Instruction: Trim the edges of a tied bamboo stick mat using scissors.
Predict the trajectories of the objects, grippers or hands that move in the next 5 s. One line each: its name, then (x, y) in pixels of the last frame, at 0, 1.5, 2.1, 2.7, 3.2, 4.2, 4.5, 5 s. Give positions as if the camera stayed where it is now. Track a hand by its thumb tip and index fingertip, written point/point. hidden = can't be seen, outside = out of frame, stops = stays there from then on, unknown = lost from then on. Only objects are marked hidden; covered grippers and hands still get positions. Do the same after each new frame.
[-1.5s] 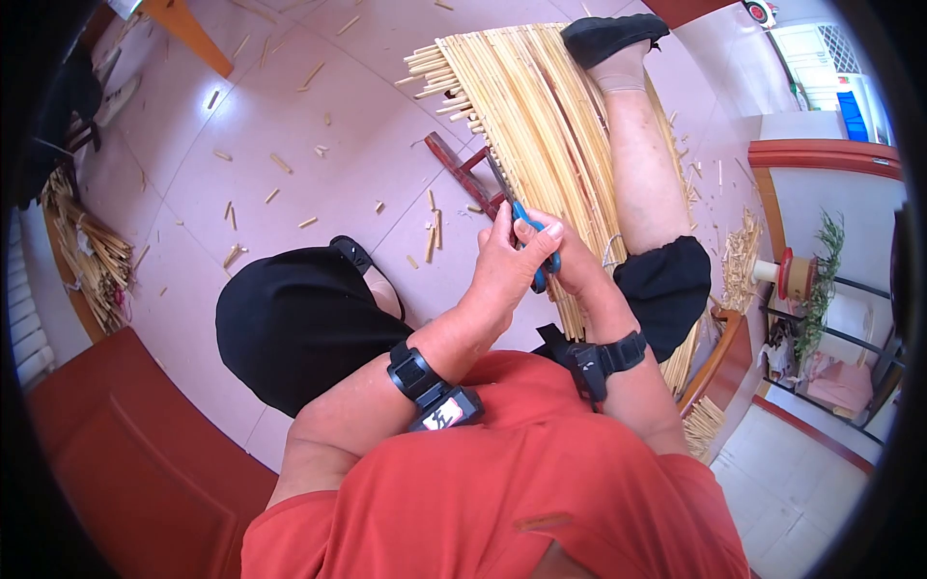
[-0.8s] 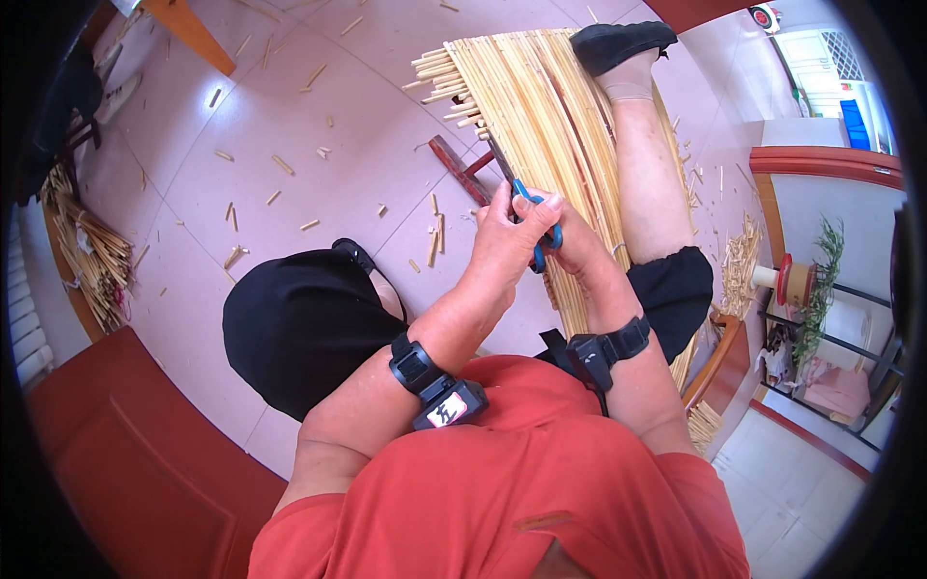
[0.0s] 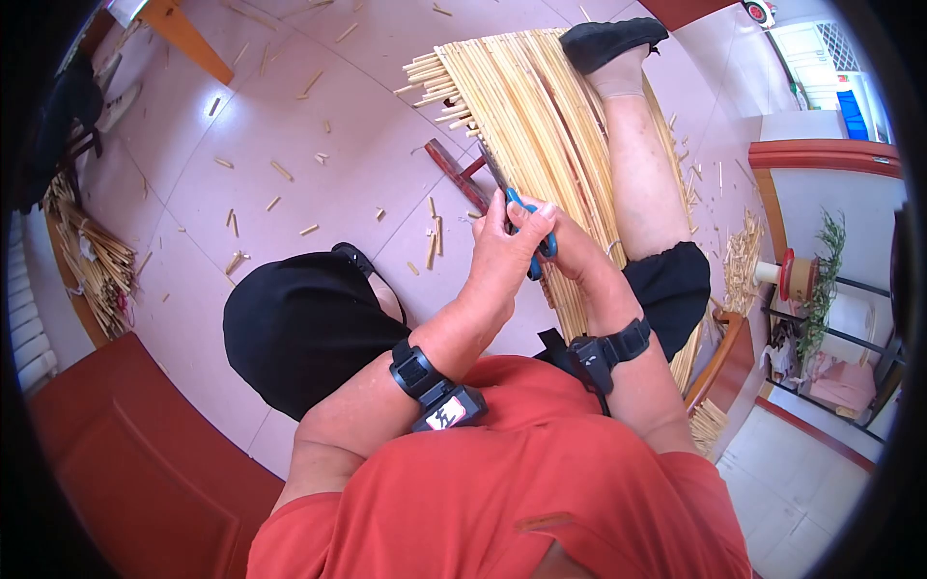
blue-handled scissors: (514, 200) (508, 182) (508, 184) (508, 180) (514, 209) (519, 211) (513, 200) (509, 181)
left hand: (544, 204)/(496, 189) (543, 190)/(499, 173) (547, 193)/(526, 190) (542, 189)/(506, 175) (549, 228)/(497, 206) (553, 229)/(509, 207) (553, 206)/(511, 192) (545, 188)/(511, 178)
right hand: (508, 204)/(500, 219) (505, 184)/(494, 202) (505, 186)/(497, 206) (504, 187)/(496, 200) (504, 222)/(502, 234) (508, 223)/(509, 233) (509, 203)/(500, 217) (505, 185)/(499, 203)

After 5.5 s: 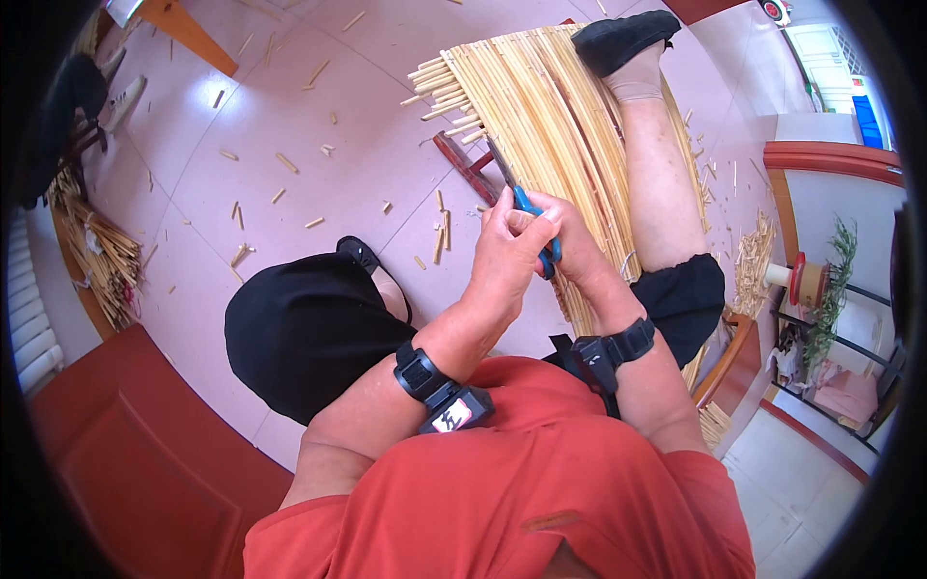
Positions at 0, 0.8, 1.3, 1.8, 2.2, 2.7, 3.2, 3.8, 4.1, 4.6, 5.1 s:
blue-handled scissors: (520, 197) (522, 195) (584, 223) (571, 349) (572, 341) (569, 330) (579, 304) (553, 224) (542, 211) stops
tied bamboo stick mat: (566, 149) (566, 149) (566, 149) (579, 183) (580, 178) (596, 170) (584, 173) (573, 160) stops
left hand: (552, 211)/(523, 190) (561, 204)/(535, 200) (537, 198)/(521, 194) (533, 208)/(535, 199) (537, 205)/(536, 196) (549, 201)/(547, 194) (567, 225)/(560, 220) (538, 210)/(547, 223) (559, 210)/(546, 218) (589, 225)/(539, 210) (591, 233)/(548, 215)
right hand: (514, 210)/(515, 226) (517, 200)/(512, 219) (573, 237)/(557, 234) (553, 365)/(550, 348) (555, 356)/(553, 342) (550, 350)/(549, 327) (584, 325)/(562, 304) (557, 237)/(552, 246) (552, 219)/(543, 232) (548, 231)/(537, 231) (548, 238)/(535, 233)

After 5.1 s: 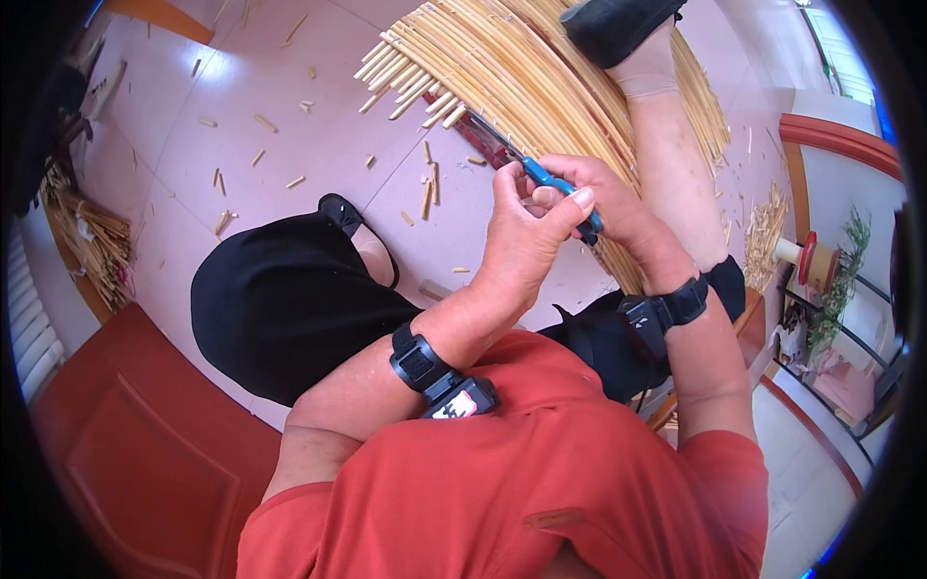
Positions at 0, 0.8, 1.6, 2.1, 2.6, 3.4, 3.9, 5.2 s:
blue-handled scissors: (532, 168) (524, 162) (534, 177) (515, 152) (521, 162) (526, 169) (521, 159) (513, 149)
left hand: (587, 189)/(537, 167) (576, 178)/(519, 166) (591, 202)/(532, 177) (568, 169)/(519, 153) (569, 185)/(530, 157) (577, 193)/(534, 163) (570, 173)/(520, 157) (557, 166)/(524, 144)
right hand: (536, 194)/(523, 187) (527, 171)/(520, 187) (537, 194)/(528, 195) (512, 167)/(506, 174) (517, 190)/(513, 184) (520, 196)/(520, 194) (523, 174)/(515, 184) (508, 171)/(505, 175)

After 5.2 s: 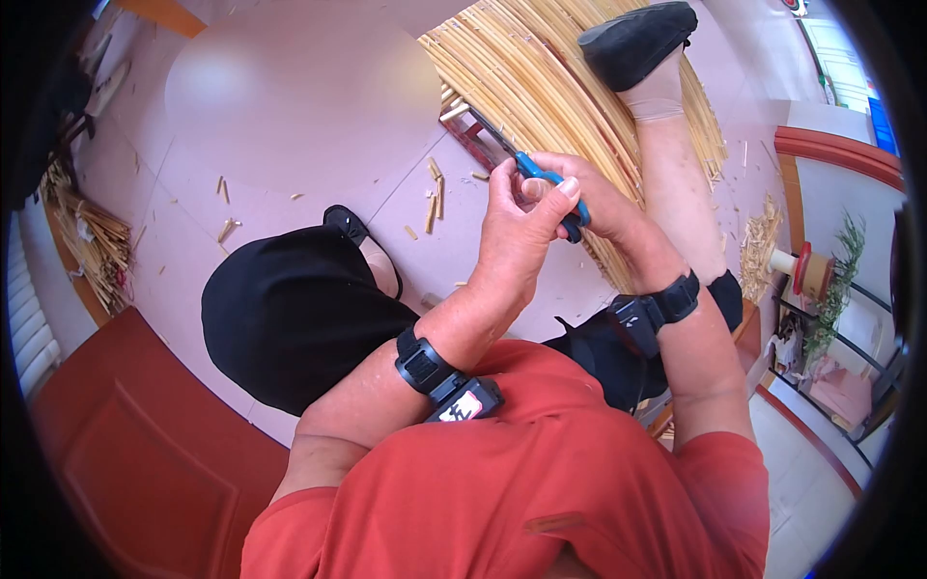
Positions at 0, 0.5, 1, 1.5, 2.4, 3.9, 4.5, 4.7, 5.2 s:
blue-handled scissors: (526, 165) (529, 172) (530, 168) (554, 192) (522, 149) (521, 155) (538, 180) (529, 163) (518, 149)
left hand: (570, 182)/(535, 160) (572, 195)/(543, 165) (577, 190)/(540, 164) (603, 227)/(560, 185) (577, 162)/(530, 149) (569, 171)/(543, 154) (587, 202)/(556, 180) (572, 179)/(529, 160) (568, 161)/(525, 146)
right hand: (521, 186)/(517, 190) (519, 198)/(522, 194) (524, 191)/(521, 191) (553, 215)/(544, 208) (528, 168)/(521, 183) (517, 180)/(514, 177) (534, 201)/(530, 194) (527, 177)/(517, 185) (513, 165)/(514, 177)

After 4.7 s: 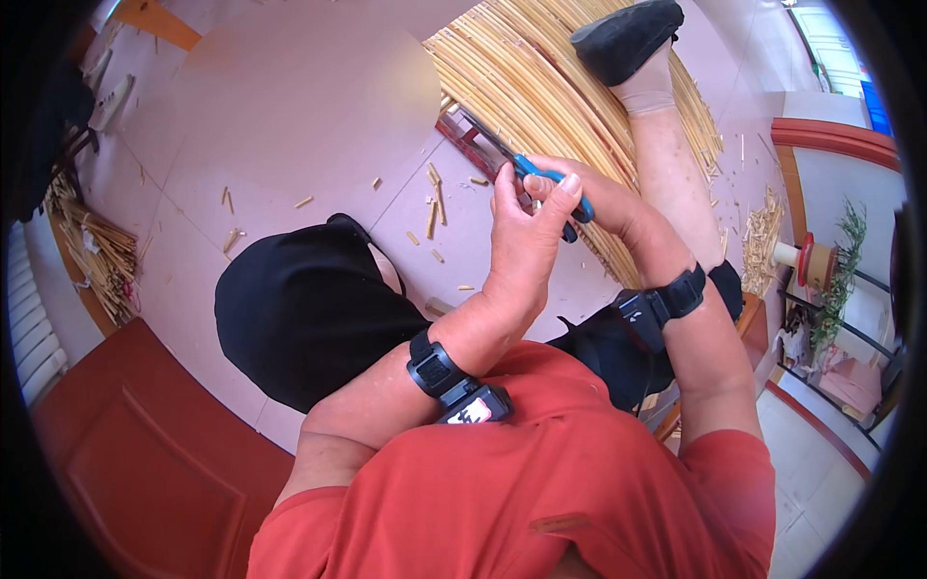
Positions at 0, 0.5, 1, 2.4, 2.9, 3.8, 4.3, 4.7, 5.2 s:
blue-handled scissors: (523, 165) (512, 152) (529, 174) (518, 157) (506, 142) (506, 146) (515, 157) (507, 142) (510, 147)
left hand: (564, 178)/(523, 162) (559, 161)/(519, 149) (579, 192)/(545, 169) (558, 168)/(529, 158) (549, 153)/(527, 137) (547, 154)/(514, 147) (560, 171)/(533, 149) (551, 151)/(522, 139) (557, 166)/(535, 144)
right hand: (521, 179)/(513, 187) (508, 167)/(510, 179) (527, 203)/(527, 196) (514, 174)/(510, 177) (503, 166)/(506, 168) (500, 159)/(500, 176) (509, 177)/(512, 180) (501, 154)/(501, 167) (502, 175)/(509, 173)

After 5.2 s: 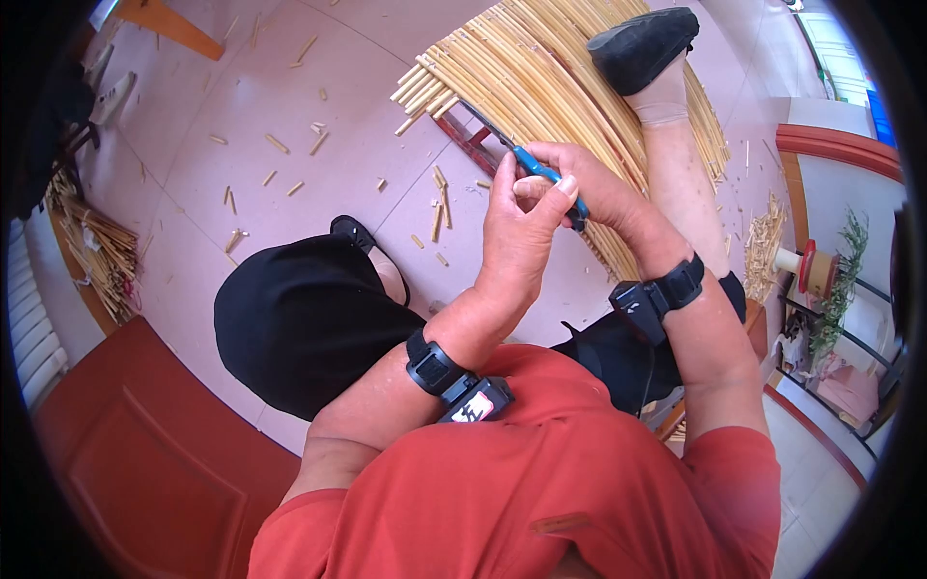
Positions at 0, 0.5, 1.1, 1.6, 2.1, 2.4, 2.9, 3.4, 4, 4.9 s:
blue-handled scissors: (523, 158) (529, 169) (515, 145) (531, 165) (514, 143) (515, 145) (522, 152) (509, 133) (519, 154) (515, 141)
left hand: (572, 182)/(548, 156) (573, 186)/(525, 167) (561, 157)/(523, 141) (577, 181)/(546, 162) (559, 152)/(531, 148) (561, 158)/(535, 138) (568, 170)/(528, 150) (555, 137)/(527, 136) (570, 169)/(528, 150) (565, 157)/(532, 134)
right hand: (514, 186)/(520, 183) (524, 190)/(521, 192) (510, 161)/(512, 174) (526, 184)/(525, 184) (508, 153)/(508, 172) (505, 167)/(510, 170) (520, 166)/(515, 176) (502, 149)/(504, 164) (510, 181)/(519, 180) (503, 173)/(516, 170)

